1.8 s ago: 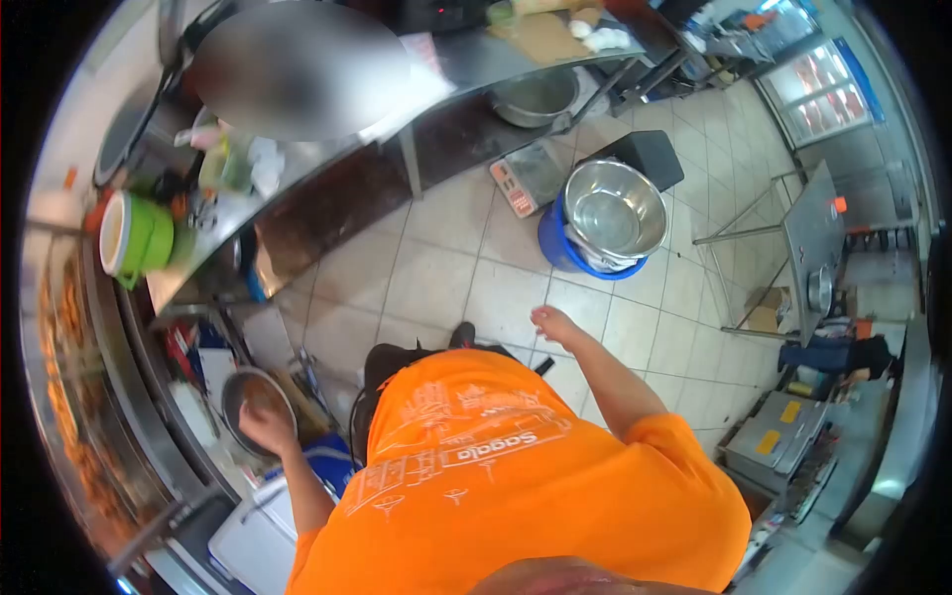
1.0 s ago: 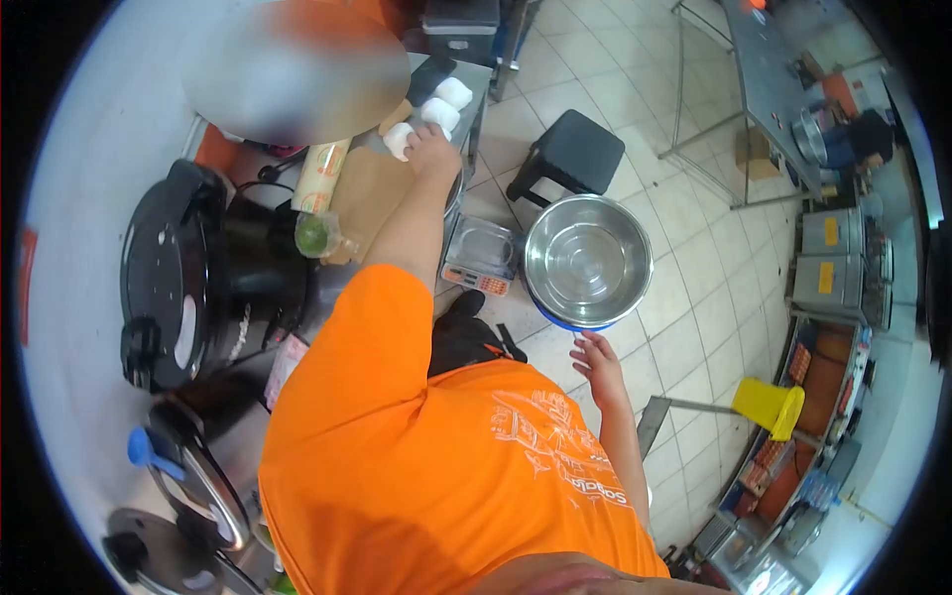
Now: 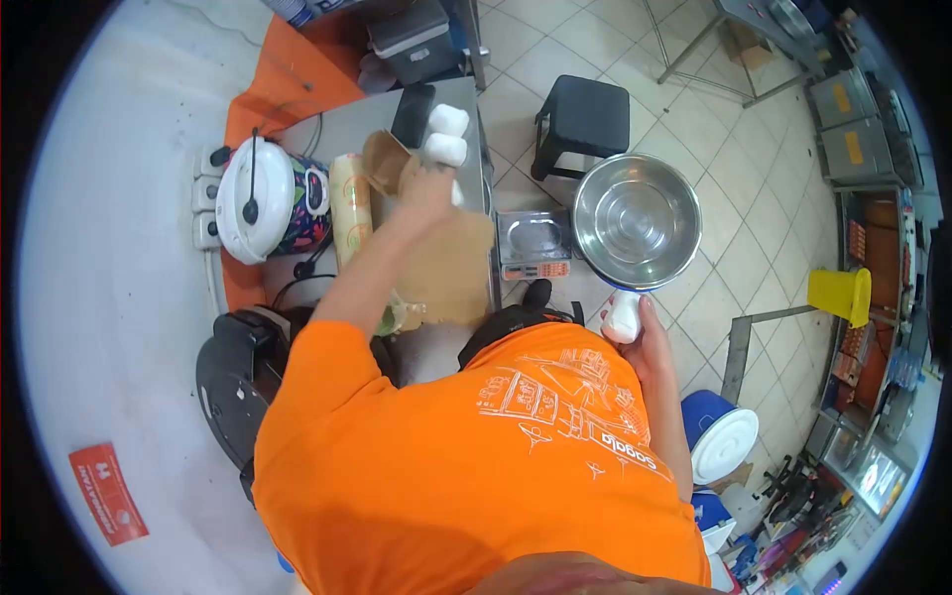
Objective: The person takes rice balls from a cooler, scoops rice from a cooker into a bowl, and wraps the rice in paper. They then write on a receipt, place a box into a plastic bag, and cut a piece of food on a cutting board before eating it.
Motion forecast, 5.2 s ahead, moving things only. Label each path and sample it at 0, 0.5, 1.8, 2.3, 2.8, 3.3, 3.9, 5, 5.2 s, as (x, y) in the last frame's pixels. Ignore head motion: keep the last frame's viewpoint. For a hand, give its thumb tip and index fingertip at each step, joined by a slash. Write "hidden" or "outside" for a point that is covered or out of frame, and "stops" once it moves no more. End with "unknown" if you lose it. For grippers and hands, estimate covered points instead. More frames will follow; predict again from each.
wrapped white rice ball: (623, 315) (628, 298) (734, 479) (683, 558) (690, 561) (691, 562) (682, 565) (657, 577) (666, 573)
wrapped white rice ball: (452, 192) (649, 323) (729, 497) (678, 566) (689, 570) (690, 570) (681, 574) (681, 553) (676, 542)
wrapped white rice ball: (445, 149) (445, 149) (762, 388) (744, 515) (705, 520) (703, 515) (696, 518) stops
wrapped white rice ball: (448, 120) (448, 120) (755, 407) (740, 530) (700, 528) (697, 525) (685, 529) stops
left hand: (469, 209)/(465, 180) (550, 210)/(562, 185) (774, 394)/(769, 393) (742, 532)/(742, 527) (708, 521)/(700, 525) (706, 517)/(699, 522) (689, 526)/(687, 532) (681, 545)/(676, 552) (677, 535)/(671, 541)
right hand: (650, 295)/(625, 292) (677, 306)/(645, 279) (733, 497)/(739, 474) (671, 574)/(678, 558) (678, 579)/(678, 567) (679, 579)/(679, 567) (670, 581)/(671, 569) (652, 583)/(653, 574) (660, 580)/(658, 570)

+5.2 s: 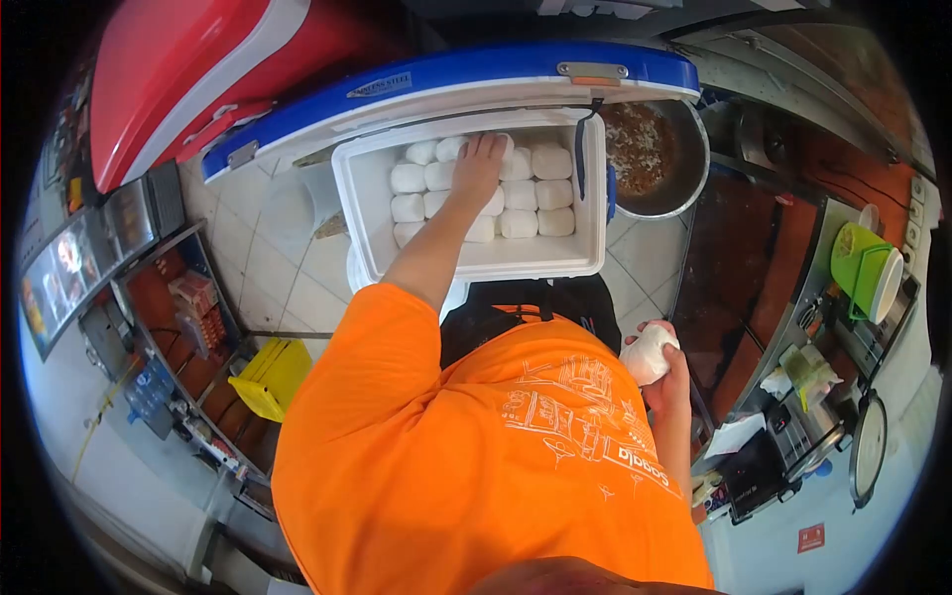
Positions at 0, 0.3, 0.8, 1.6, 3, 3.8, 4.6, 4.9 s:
wrapped white rice ball: (647, 354) (634, 359) (575, 264) (550, 139) hidden hidden hidden hidden
blue plastic rice scoop: hidden hidden hidden hidden hidden (818, 476) (828, 463) (842, 461)
silver rice cooker lid: (867, 451) (867, 451) (867, 451) (867, 451) (867, 451) (867, 451) (853, 474) (870, 440)
left hand: (494, 163)/(504, 141) (492, 162)/(502, 139) (573, 286)/(579, 236) (548, 166)/(551, 137) (434, 176)/(423, 161) (765, 371)/(764, 354) (857, 496)/(858, 496) unknown
right hand: (668, 347)/(652, 324) (658, 352)/(643, 330) (598, 242)/(576, 240) (636, 372)/(619, 363) (633, 347)/(629, 344) (707, 456)/(707, 451) (815, 463)/(811, 462) unknown

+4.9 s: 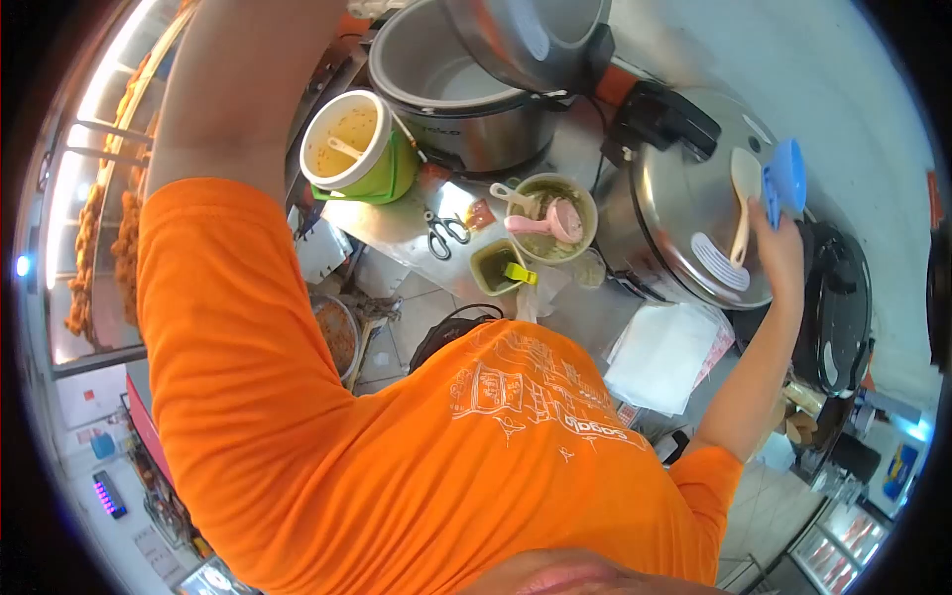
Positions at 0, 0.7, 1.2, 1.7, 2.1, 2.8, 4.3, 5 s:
blue plastic rice scoop: (757, 125) (605, 14) (638, 83) hidden hidden (700, 151) (648, 229) (739, 229)
white rice paddle: (708, 145) outside (298, 182) (356, 309) (571, 239) (602, 193) (611, 187) (726, 216)
silver rice cooker lid: (618, 62) (463, 33) (469, 47) stops
silver rice cooker lid: (711, 196) (711, 196) (723, 195) (878, 259) (870, 303) stops

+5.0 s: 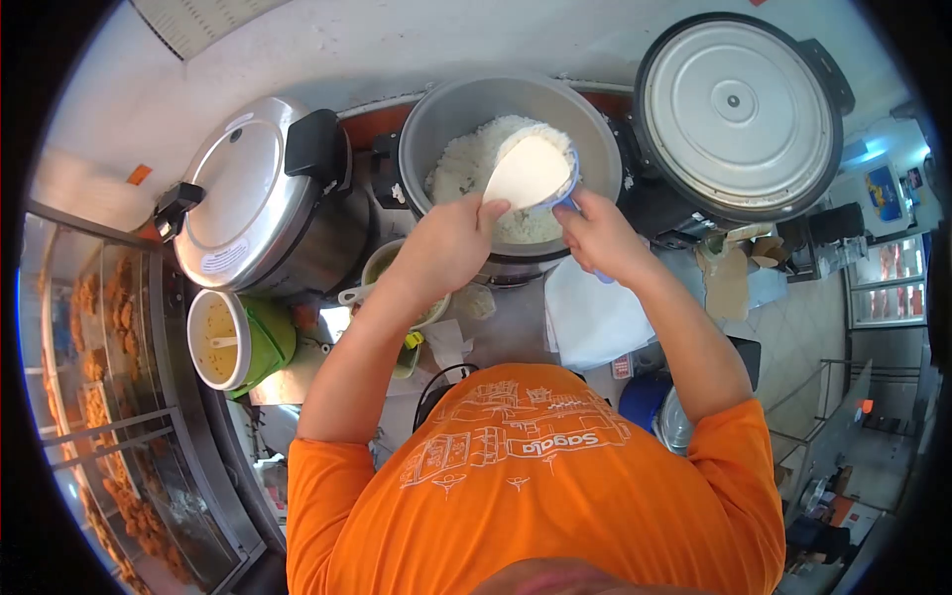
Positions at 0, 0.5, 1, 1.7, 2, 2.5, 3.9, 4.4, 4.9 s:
blue plastic rice scoop: (547, 176) (679, 316) (678, 294) (665, 280) stops
white rice paddle: (525, 176) (508, 327) stops
white paper wrapper with rice portion: (595, 317) (595, 317) (595, 317) (602, 307) (612, 308) (614, 318) (608, 308) (604, 320) (604, 318)
left hand: (493, 209)/(481, 228) (500, 351)/(498, 362) (565, 344)/(557, 336) (603, 367)/(598, 351) (603, 358)/(602, 355) (609, 360)/(605, 353) (581, 308)/(583, 301) (579, 338)/(583, 327) (582, 323)/(579, 318)
right hand: (564, 200)/(552, 186) (700, 346)/(680, 343) (698, 316)/(693, 289) (668, 305)/(678, 282) (650, 341)/(641, 318) (648, 344)/(643, 340) (634, 300)/(628, 290) (628, 327)/(625, 312) (617, 323)/(620, 314)

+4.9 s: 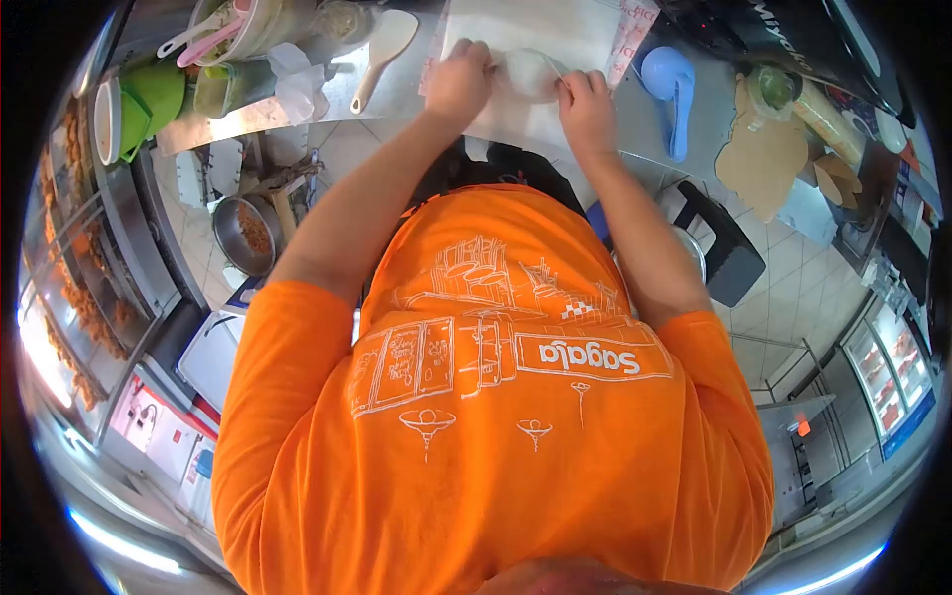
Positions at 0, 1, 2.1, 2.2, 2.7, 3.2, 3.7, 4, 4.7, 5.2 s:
white paper wrapper with rice portion: (528, 74) (309, 273) (287, 395) (280, 386) (273, 358) (273, 360) (278, 353) (281, 348) stops
left hand: (489, 70)/(487, 63) (344, 243)/(336, 183) (287, 395)/(292, 387) (279, 385)/(286, 379) (271, 349)/(281, 359) (269, 353)/(281, 359) (283, 347)/(277, 347) (283, 345)/(281, 342) (279, 337)/(278, 330) (272, 332)/(272, 326)
right hand: (553, 92)/(563, 81) (374, 253)/(345, 217) (287, 237)/(289, 227) (262, 258)/(264, 247) (287, 317)/(290, 305) (278, 328)/(280, 318) (298, 313)/(302, 305) (288, 323)/(291, 313) (304, 324)/(308, 314) (292, 331)/(296, 321)

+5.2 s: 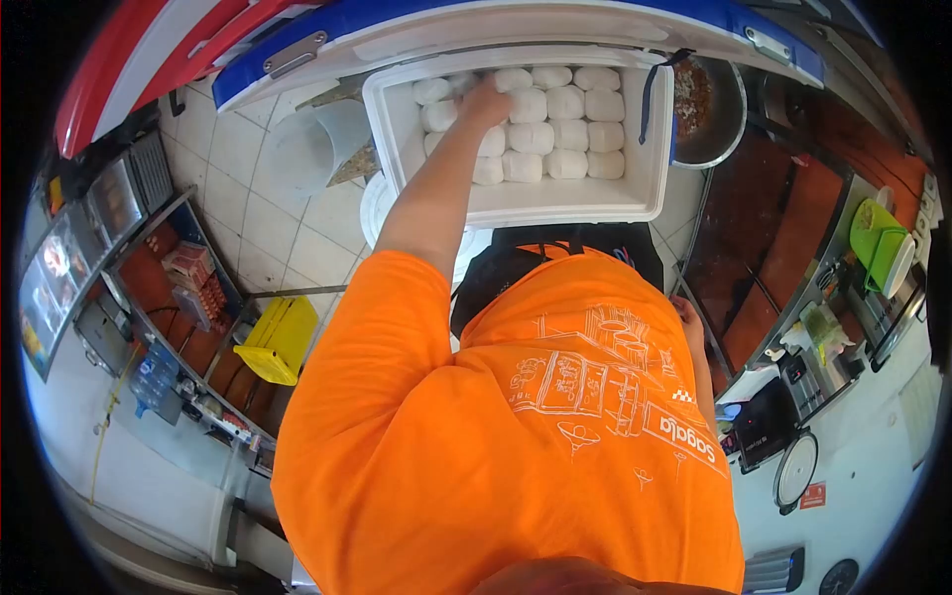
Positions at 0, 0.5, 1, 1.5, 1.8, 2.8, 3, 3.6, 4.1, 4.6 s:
left hand: (504, 93)/(492, 73) (488, 92)/(483, 76) (487, 103)/(486, 81) (482, 99)/(477, 84) (477, 100)/(472, 88) (474, 101)/(477, 93) (484, 102)/(484, 91) (486, 95)/(462, 80) (489, 92)/(470, 77) (492, 89)/(459, 79)
right hand: (670, 308)/(669, 297) (670, 315)/(671, 305) (662, 320)/(660, 311) (655, 330)/(653, 321) (648, 333)/(646, 323) (655, 327)/(654, 318) (655, 326)/(654, 317) (657, 315)/(655, 309) stops

